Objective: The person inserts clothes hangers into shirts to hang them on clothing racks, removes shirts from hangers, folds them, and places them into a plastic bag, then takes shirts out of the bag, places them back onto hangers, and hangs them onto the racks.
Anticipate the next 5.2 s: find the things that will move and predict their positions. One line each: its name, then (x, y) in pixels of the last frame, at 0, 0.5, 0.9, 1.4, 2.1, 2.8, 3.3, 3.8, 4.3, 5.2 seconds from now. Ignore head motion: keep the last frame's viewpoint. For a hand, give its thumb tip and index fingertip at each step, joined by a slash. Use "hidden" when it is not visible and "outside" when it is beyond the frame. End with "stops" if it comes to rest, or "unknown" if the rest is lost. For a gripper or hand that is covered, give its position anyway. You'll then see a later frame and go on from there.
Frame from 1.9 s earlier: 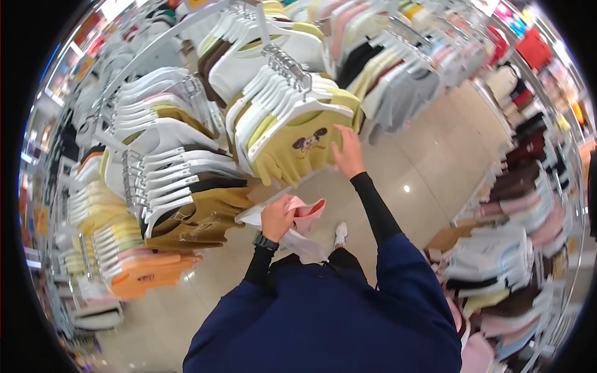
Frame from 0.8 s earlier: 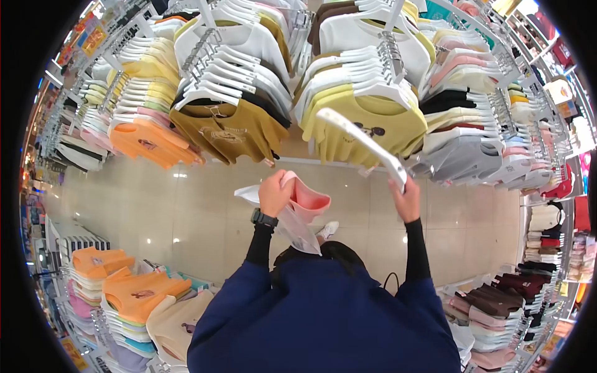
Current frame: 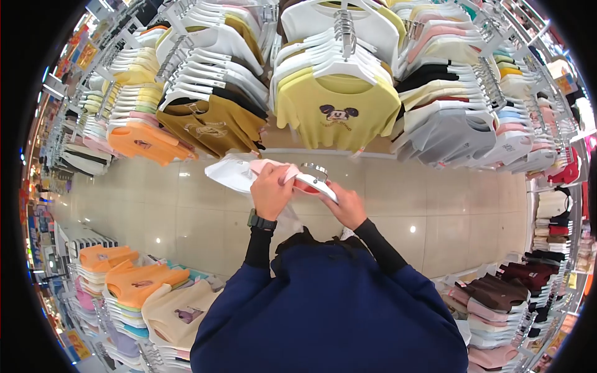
pink Mickey Mouse T-shirt: (297, 183) (325, 188) (327, 195) (331, 184) (329, 207) (347, 185) (327, 184) (327, 187) (339, 176) (336, 155)
white plastic hanger: (314, 183) (360, 172) (361, 177) (345, 193) (311, 191) (309, 192) (308, 177) (333, 165) (365, 135) (350, 109)
translucent white plastic bag: (235, 174) (292, 206) (294, 213) (290, 221) (275, 229) (271, 217) (275, 222) (287, 220) (287, 200) (269, 181)
left hand: (293, 177)/(289, 168) (303, 172)/(304, 161) (330, 179)/(328, 170) (321, 193)/(319, 183) (285, 199)/(286, 186) (282, 197)/(287, 183) (287, 185)/(287, 173) (308, 177)/(307, 165) (295, 157)/(287, 146) (292, 134)/(280, 125)
right hand: (321, 196)/(327, 191) (366, 185)/(369, 178) (366, 189)/(368, 181) (360, 196)/(348, 194) (361, 188)/(364, 184) (376, 162)/(377, 160) (366, 162)/(360, 155) (362, 174)/(354, 161) (382, 149)/(386, 141) (395, 149)/(404, 142)

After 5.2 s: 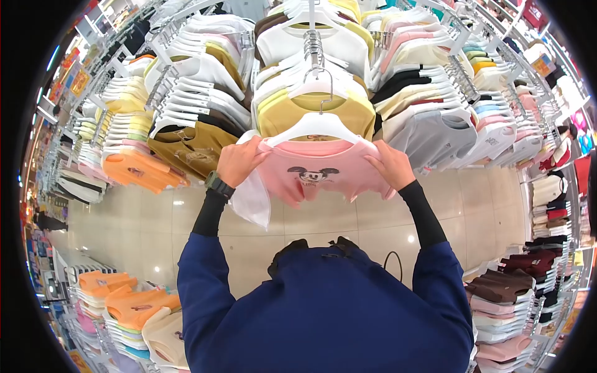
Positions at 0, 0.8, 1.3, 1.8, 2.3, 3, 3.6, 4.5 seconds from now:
pink Mickey Mouse T-shirt: (317, 171) (317, 155) (315, 140) stops
white plastic hanger: (320, 124) (320, 106) (317, 97) stops
translucent white plastic bag: (251, 198) (261, 179) (275, 173) (373, 215) (447, 204) (478, 178) (496, 161) (438, 171)
left hand: (268, 153)/(257, 145) (280, 130)/(272, 122) (272, 140)/(260, 129) (373, 194)/(379, 188) (442, 193)/(447, 195) (481, 153)/(478, 149) (490, 132)/(490, 125) (428, 142)/(422, 132)
right hand: (368, 157)/(375, 149) (360, 130)/(367, 126) (372, 168)/(374, 157) (422, 241)/(418, 238) (454, 251)/(451, 248) (492, 188)/(489, 186) (513, 140)/(512, 137) (479, 150)/(477, 144)

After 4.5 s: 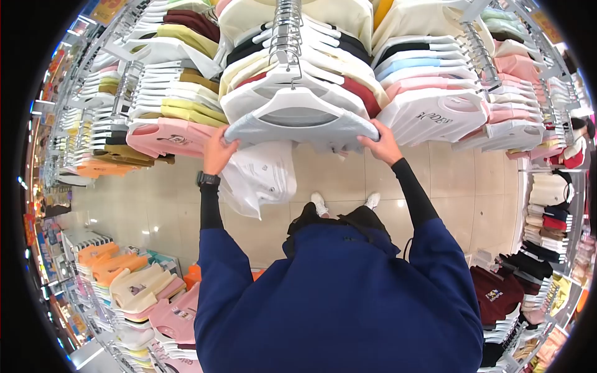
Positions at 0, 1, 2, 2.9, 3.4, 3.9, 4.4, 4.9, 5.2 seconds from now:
translucent white plastic bag: (258, 177) (274, 223) (304, 275) (283, 280) (277, 276) (284, 268) (295, 248) (291, 261) (280, 265)
light gray T-shirt: (300, 133) (302, 153) (303, 158) (302, 176) (305, 176) (312, 167) (318, 168) (326, 177) (313, 176)
left hand: (238, 142)/(232, 129) (235, 193)/(231, 188) (304, 237)/(296, 227) (264, 237)/(268, 238) (268, 229)/(279, 232) (303, 240)/(295, 224) (297, 222)/(297, 214) (250, 220)/(258, 215) (223, 221)/(233, 211)
right hand: (358, 140)/(362, 128) (351, 207)/(349, 199) (329, 252)/(320, 216) (323, 228)/(324, 234) (320, 241)/(325, 245) (360, 213)/(329, 211) (379, 222)/(347, 220) (432, 202)/(413, 194) (419, 191)/(398, 183)

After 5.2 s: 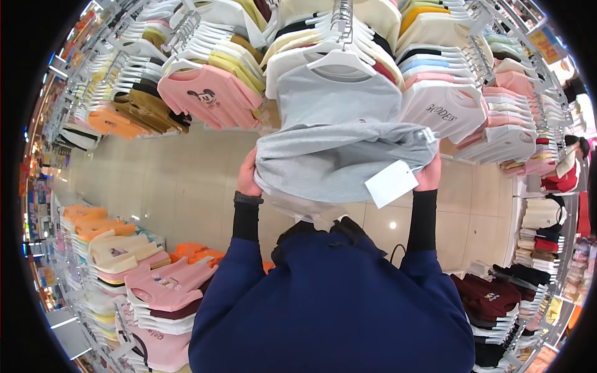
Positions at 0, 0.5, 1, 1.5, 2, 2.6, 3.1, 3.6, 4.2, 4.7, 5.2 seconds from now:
translucent white plastic bag: (300, 207) (276, 201) (274, 201) (319, 135) (368, 130) (350, 170) (280, 181) (269, 132) (280, 147) (283, 176) (277, 164)
light gray T-shirt: (340, 135) (326, 126) (328, 104) (328, 104) (314, 95) (324, 144) (308, 170) (330, 119) (322, 110) (325, 130) (317, 122)
white plastic hanger: (341, 58) (341, 58) (341, 58) (341, 58) (338, 58) (316, 95) (312, 134) (343, 65) (330, 69) stops
left hand: (255, 149)/(267, 142) (250, 172)/(248, 171) (274, 176)/(270, 175) (325, 96)/(321, 93) (359, 77)/(358, 78) (332, 113)/(325, 108) (298, 162)/(295, 158) (278, 94)/(272, 85) (279, 108)/(275, 105) (283, 141)/(280, 143) (258, 121)/(261, 121)
right hand: (436, 139)/(420, 129) (394, 188)/(395, 184) (374, 169)/(377, 168) (387, 89)/(390, 79) (373, 99)/(376, 87) (349, 150)/(345, 130) (350, 136)/(345, 119) (375, 87)/(386, 86) (375, 106)/(377, 101) (345, 164)/(348, 164) (376, 132)/(361, 128)

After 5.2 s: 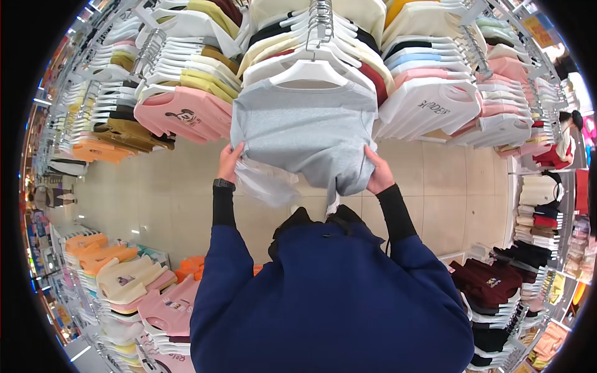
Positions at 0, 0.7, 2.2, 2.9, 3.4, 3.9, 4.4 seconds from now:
translucent white plastic bag: (268, 185) (263, 185) (277, 184) (266, 229) (277, 220) (275, 198) (319, 144)
light gray T-shirt: (304, 131) (307, 133) (346, 127) (289, 141) (274, 114) (324, 129) (352, 112)
white plastic hanger: (311, 71) (311, 71) (321, 100) (276, 133) (284, 128) (316, 73) (323, 64)
left hand: (242, 143)/(244, 141) (244, 145)/(245, 141) (307, 123)/(310, 123) (273, 141)/(287, 144) (292, 147)/(293, 129) (270, 117)/(273, 102) (328, 82)/(329, 86)
right hand: (367, 147)/(351, 142) (358, 175)/(358, 171) (370, 102)/(368, 87) (284, 176)/(285, 167) (282, 173)/(284, 160) (340, 106)/(339, 105) (344, 92)/(341, 92)

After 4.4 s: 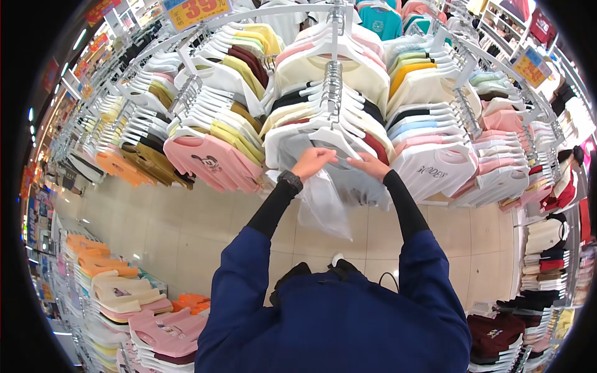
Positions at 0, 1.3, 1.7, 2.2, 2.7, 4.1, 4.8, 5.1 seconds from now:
translucent white plastic bag: (323, 205) (353, 214) (348, 210) (316, 208) (291, 254) (159, 287) (150, 245) (130, 247)
light gray T-shirt: (353, 179) (372, 190) (373, 200) (382, 221) (336, 216) (166, 224) (140, 216) (127, 220)
white plastic hanger: (330, 137) (352, 146) (331, 140) (333, 128) hidden hidden hidden hidden
left hand: (333, 152)/(335, 156) (367, 147)/(372, 152) (345, 147)/(342, 154) (313, 223)/(314, 210) (280, 230)/(279, 223) (146, 260)/(144, 258) (136, 214)/(142, 223) (126, 222)/(127, 225)
right hand: (347, 161)/(345, 161) (352, 212)/(354, 207) (371, 203)/(372, 198) (397, 205)/(391, 199) (363, 181)/(350, 176) (165, 178)/(170, 190) (138, 216)/(144, 214) (131, 225)/(133, 224)

